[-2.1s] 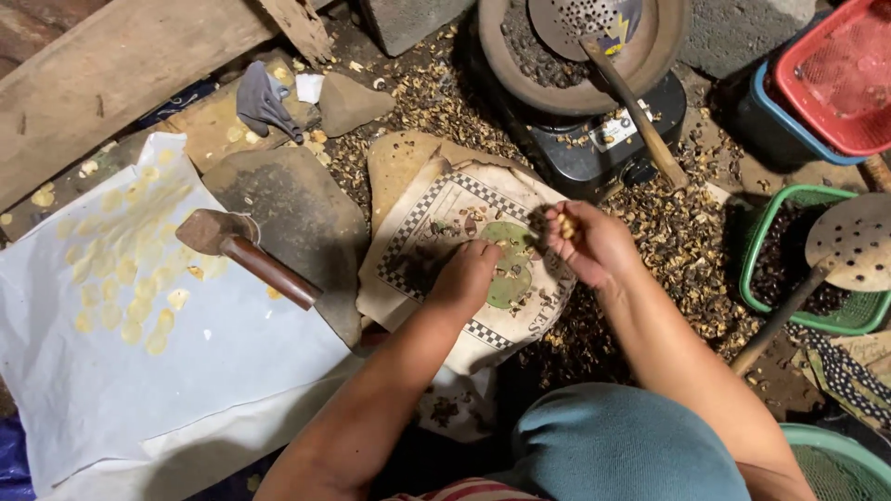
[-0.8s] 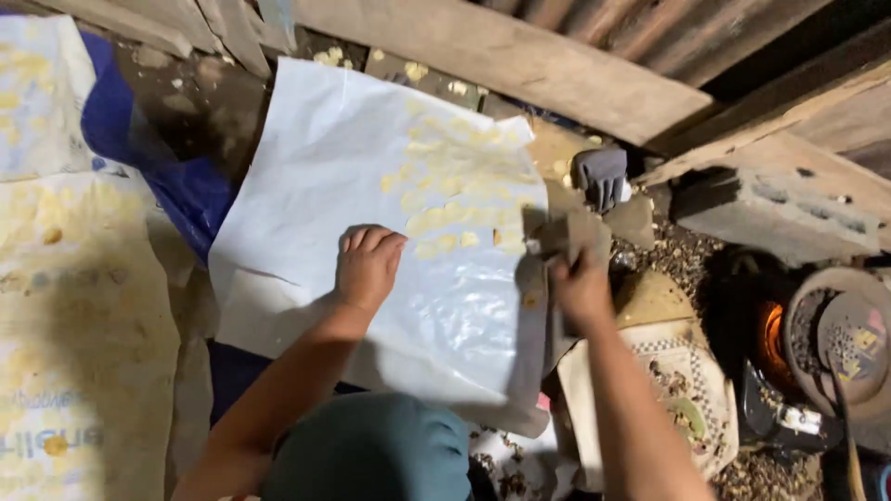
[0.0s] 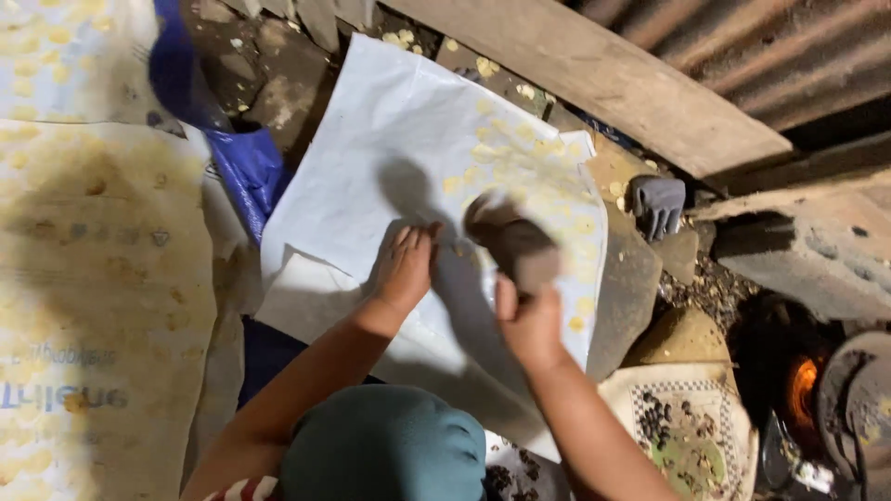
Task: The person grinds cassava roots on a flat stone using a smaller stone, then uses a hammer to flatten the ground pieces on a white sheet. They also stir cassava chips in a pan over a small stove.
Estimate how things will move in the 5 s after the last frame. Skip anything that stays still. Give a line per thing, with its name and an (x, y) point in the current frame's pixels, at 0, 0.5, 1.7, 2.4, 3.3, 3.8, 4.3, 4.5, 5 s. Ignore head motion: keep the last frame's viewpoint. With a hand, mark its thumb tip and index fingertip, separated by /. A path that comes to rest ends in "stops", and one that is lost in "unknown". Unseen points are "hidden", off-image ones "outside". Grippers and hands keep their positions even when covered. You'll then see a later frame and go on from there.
metal hammer with brown handle: (521, 253) (481, 244) (535, 220) (541, 205) (557, 202) (487, 210) (529, 174) (616, 132) (487, 207)
left hand: (439, 248)/(435, 224) (415, 245)/(414, 235) (453, 246)/(456, 231) (469, 217)/(463, 211) (466, 239)/(456, 233) (427, 249)/(427, 233) (456, 213)/(444, 213) (459, 211)/(454, 207) (442, 247)/(446, 221)
right hand: (497, 278)/(511, 288) (469, 267)/(493, 263) (514, 248)/(540, 253) (527, 232)/(546, 239) (530, 236)/(546, 230) (481, 241)/(505, 239) (513, 213)/(527, 215) (554, 182)/(536, 226) (482, 229)/(502, 234)

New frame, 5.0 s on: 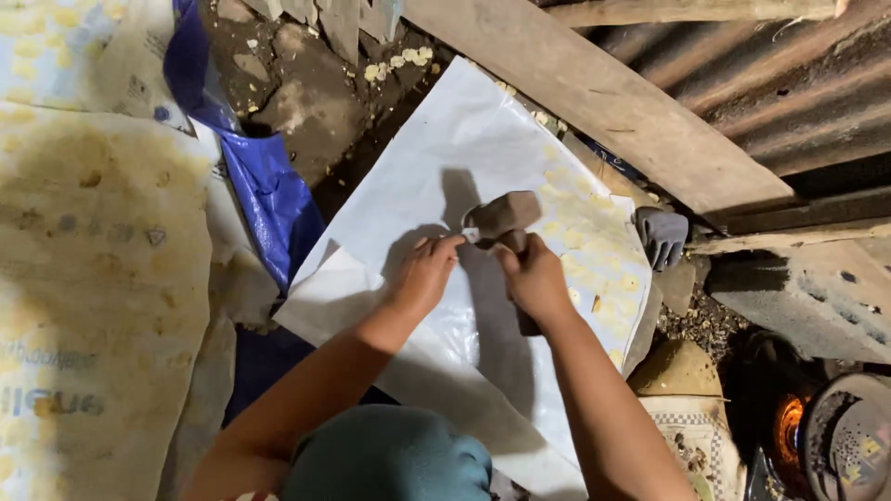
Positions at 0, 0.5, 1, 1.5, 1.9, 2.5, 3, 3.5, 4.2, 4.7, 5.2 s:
metal hammer with brown handle: (507, 225) (504, 269) (506, 262) (489, 260) (510, 236) (498, 261) (471, 227) (574, 225) (521, 352) (638, 347) (541, 281)
white plastic sheet with flattened chips: (466, 264) (466, 264) (466, 264) (466, 264) (466, 264) (466, 264) (466, 264) (466, 264) (466, 264) (466, 264) (487, 251)
left hand: (453, 261)/(461, 236) (458, 268)/(455, 243) (448, 260)/(453, 251) (448, 251)/(445, 229) (437, 273)/(437, 256) (447, 248)/(440, 246) (424, 252)/(427, 241) (446, 265)/(445, 241) (416, 279)/(420, 269) (502, 299)/(500, 293) (397, 153)/(366, 143)
right hand: (500, 248)/(518, 253) (498, 295)/(522, 296) (497, 287)/(521, 287) (494, 285)/(513, 283) (497, 274)/(522, 271) (492, 286)/(514, 285) (470, 261)/(493, 260) (543, 260)/(543, 281) (507, 373)/(531, 373) (593, 364)/(619, 347) (526, 318)/(549, 311)

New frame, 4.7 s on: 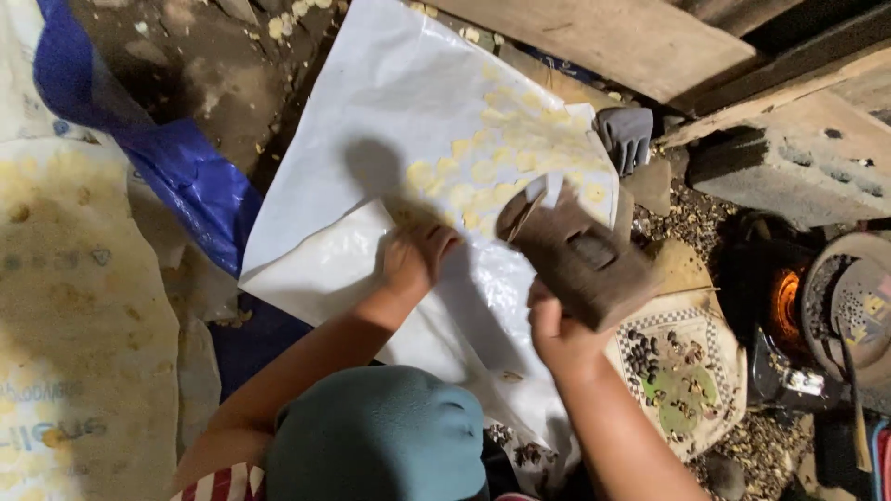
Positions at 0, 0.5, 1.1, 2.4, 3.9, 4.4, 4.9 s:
metal hammer with brown handle: (574, 256) (488, 215) (519, 277) (513, 285) stops
white plastic sheet with flattened chips: (425, 202) (446, 201) (387, 177) (532, 230) stops
perforated skimmer with yellow print and wooden handle: (852, 341) (852, 341) (852, 341) outside outside outside outside
left hand: (457, 243)/(454, 237) (323, 118)/(291, 114) (235, 107)/(219, 97) unknown
right hand: (540, 285)/(562, 261) (485, 256)/(509, 245) (514, 305)/(538, 284) (870, 428)/outside (858, 425)/(886, 408) (836, 422)/(850, 399) (861, 428)/(870, 414)

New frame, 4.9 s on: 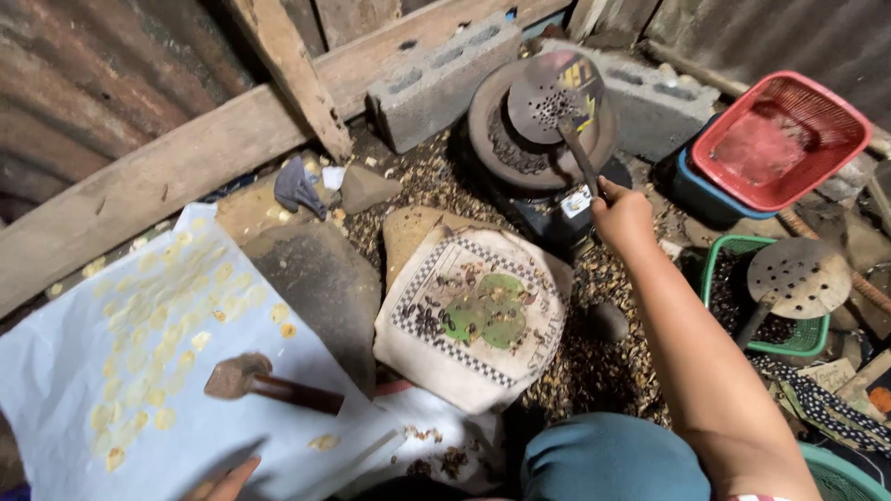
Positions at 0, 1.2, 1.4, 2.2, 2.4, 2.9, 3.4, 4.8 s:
perforated skimmer with yellow print and wooden handle: (565, 125) (549, 159) stops
small round grey stone: (607, 321) (599, 314) (593, 292) (485, 298) (485, 304) (478, 293) (476, 296) (469, 296)
left hand: (236, 492)/(256, 458) (459, 317)/(462, 310) (475, 315)/(470, 306) (456, 310)/(455, 300) (463, 313)/(460, 301) (452, 313)/(446, 296) (461, 313)/(457, 301) (440, 308)/(436, 299)
right hand: (601, 203)/(604, 184) (592, 330)/(608, 305) (582, 309)/(602, 288) (486, 310)/(491, 282) (487, 317)/(489, 289) (478, 308)/(484, 280) (480, 315)/(479, 284) (476, 316)/(471, 290)

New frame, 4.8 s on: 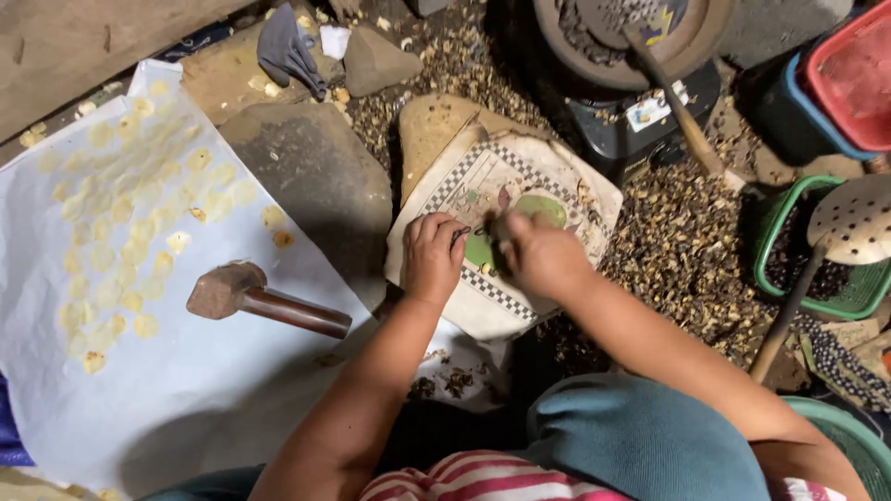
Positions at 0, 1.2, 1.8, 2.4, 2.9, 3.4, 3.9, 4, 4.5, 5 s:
small round grey stone: (504, 231) (512, 232) (504, 224) (482, 237) (492, 224) (473, 228) (497, 215) (545, 199) (566, 200) (566, 200)
left hand: (467, 242)/(464, 231) (481, 239)/(479, 228) (466, 245)/(458, 231) (471, 243)/(462, 219) (470, 235)/(469, 224) (466, 245)/(458, 215) (471, 250)/(461, 222) (474, 254)/(470, 234) (485, 244)/(484, 239) (446, 270)/(451, 271)
right hand: (509, 255)/(506, 223) (511, 259)/(516, 227) (505, 240)/(509, 209) (492, 252)/(488, 219) (498, 245)/(500, 208) (481, 243)/(476, 211) (505, 235)/(505, 201) (536, 226)/(530, 185) (511, 271)/(517, 268) (507, 263)/(509, 263)

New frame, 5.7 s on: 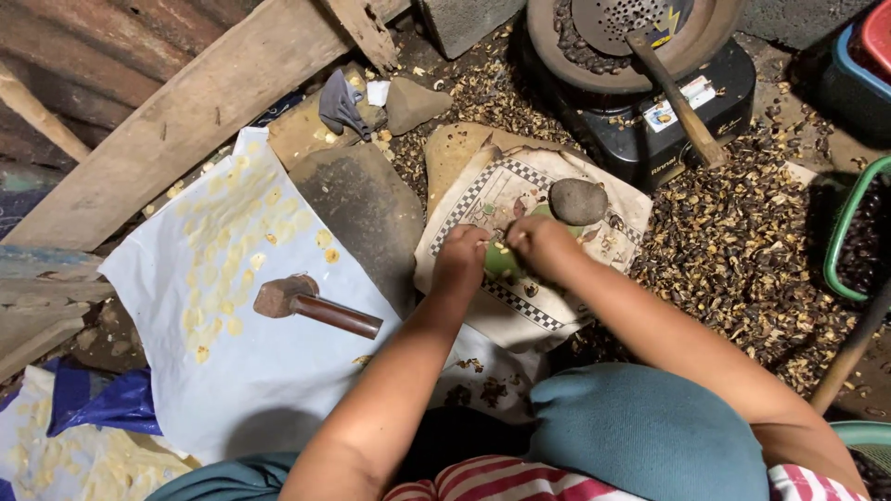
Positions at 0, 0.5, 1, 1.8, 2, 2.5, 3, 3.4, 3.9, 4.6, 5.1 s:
metal hammer with brown handle: (308, 303) (308, 303) (308, 303) (308, 303) (308, 303) (305, 259) (300, 240) (242, 214) (237, 232) (193, 251) (248, 273)
handful of pale peeled kernels: hidden hidden hidden (225, 248) (117, 300) hidden hidden hidden hidden hidden hidden
left hand: (482, 248)/(487, 242) (461, 247)/(475, 247) (504, 276)/(510, 265) (226, 221)/(243, 200) (87, 269)/(120, 263) (287, 252)/(289, 244) (264, 264)/(260, 263) (281, 266)/(270, 254) (262, 281)/(249, 267) (250, 290)/(233, 279) (266, 342)/(240, 323)
right hand: (517, 242)/(511, 240) (500, 248)/(506, 245) (542, 235)/(538, 233) (438, 237)/(435, 214) (314, 316)/(320, 281) (304, 276)/(327, 257) (306, 257)/(327, 243) (256, 248)/(260, 223) (245, 259)/(269, 242) (206, 281)/(226, 262) (258, 289)/(275, 268)

